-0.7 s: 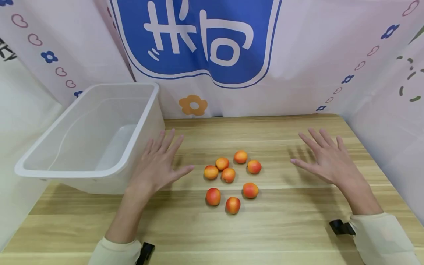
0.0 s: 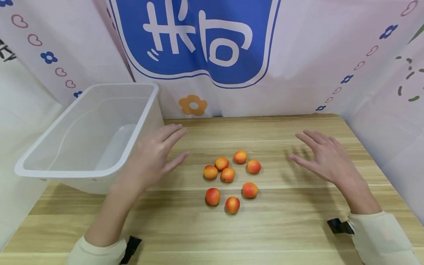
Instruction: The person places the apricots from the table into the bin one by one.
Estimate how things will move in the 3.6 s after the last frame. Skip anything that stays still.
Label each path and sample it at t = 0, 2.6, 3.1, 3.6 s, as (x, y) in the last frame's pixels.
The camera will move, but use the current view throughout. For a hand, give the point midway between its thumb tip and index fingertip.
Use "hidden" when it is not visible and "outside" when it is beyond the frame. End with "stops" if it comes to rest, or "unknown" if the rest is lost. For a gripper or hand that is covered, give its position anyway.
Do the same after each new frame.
white plastic bin: (97, 138) hidden hidden (108, 140)
right hand: (288, 146) (278, 147) (274, 149) (272, 147)

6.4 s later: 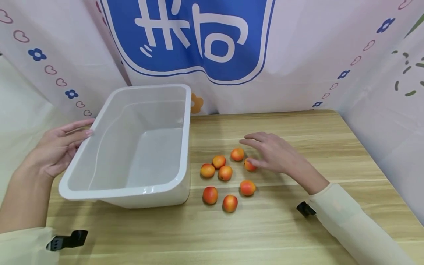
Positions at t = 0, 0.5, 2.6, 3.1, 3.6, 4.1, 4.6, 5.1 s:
orange-red apricot: (237, 155) (237, 155) (236, 155) (231, 144) (226, 134) (222, 130) (209, 126) (195, 124)
right hand: (237, 151) (235, 150) (228, 156) (223, 146) (220, 135) (216, 130) (205, 125) (192, 123)

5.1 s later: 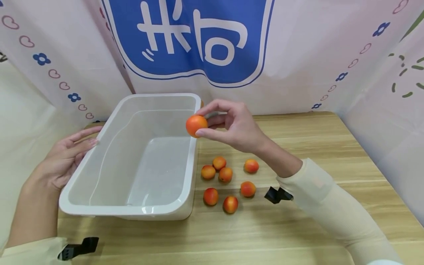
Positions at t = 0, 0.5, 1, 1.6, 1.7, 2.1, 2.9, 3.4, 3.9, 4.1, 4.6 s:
orange-red apricot: (197, 126) (185, 128) (175, 135) (169, 152) (180, 194) stops
right hand: (193, 125) (174, 126) (162, 136) (156, 150) (156, 148) (174, 138) (211, 148) (215, 153) (213, 162) stops

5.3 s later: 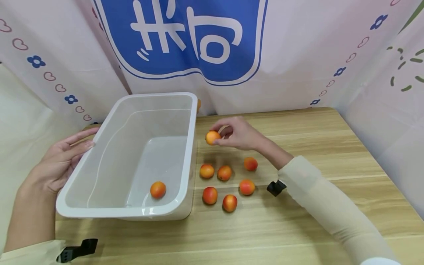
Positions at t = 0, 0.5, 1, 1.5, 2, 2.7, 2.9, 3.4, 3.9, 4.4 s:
orange-red apricot: (213, 138) (206, 127) (191, 128) (168, 138) (185, 136) stops
right hand: (206, 139) (200, 128) (184, 129) (163, 138) (155, 141) (163, 136) (170, 134) (189, 135) (203, 149) (211, 162)

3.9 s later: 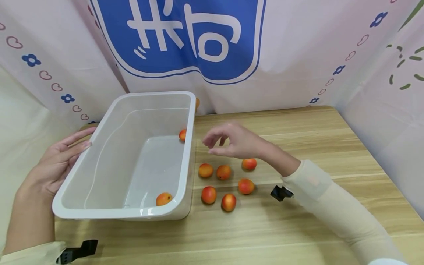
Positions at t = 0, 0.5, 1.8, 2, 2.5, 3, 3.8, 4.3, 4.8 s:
orange-red apricot: (224, 172) (224, 172) (223, 173) (224, 173) (224, 161) (225, 147) (220, 128) (210, 129) (187, 127)
right hand: (201, 149) (210, 161) (216, 174) (217, 173) (217, 162) (218, 149) (214, 129) (206, 127) (183, 126)

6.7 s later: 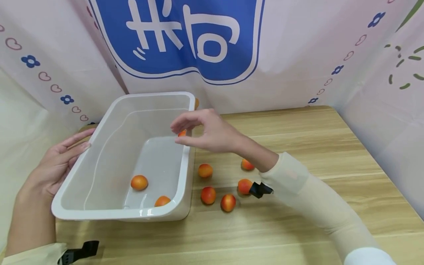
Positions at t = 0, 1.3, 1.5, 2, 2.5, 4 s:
right hand: (169, 136) (202, 155) (202, 159) (199, 170) (200, 174) (197, 177)

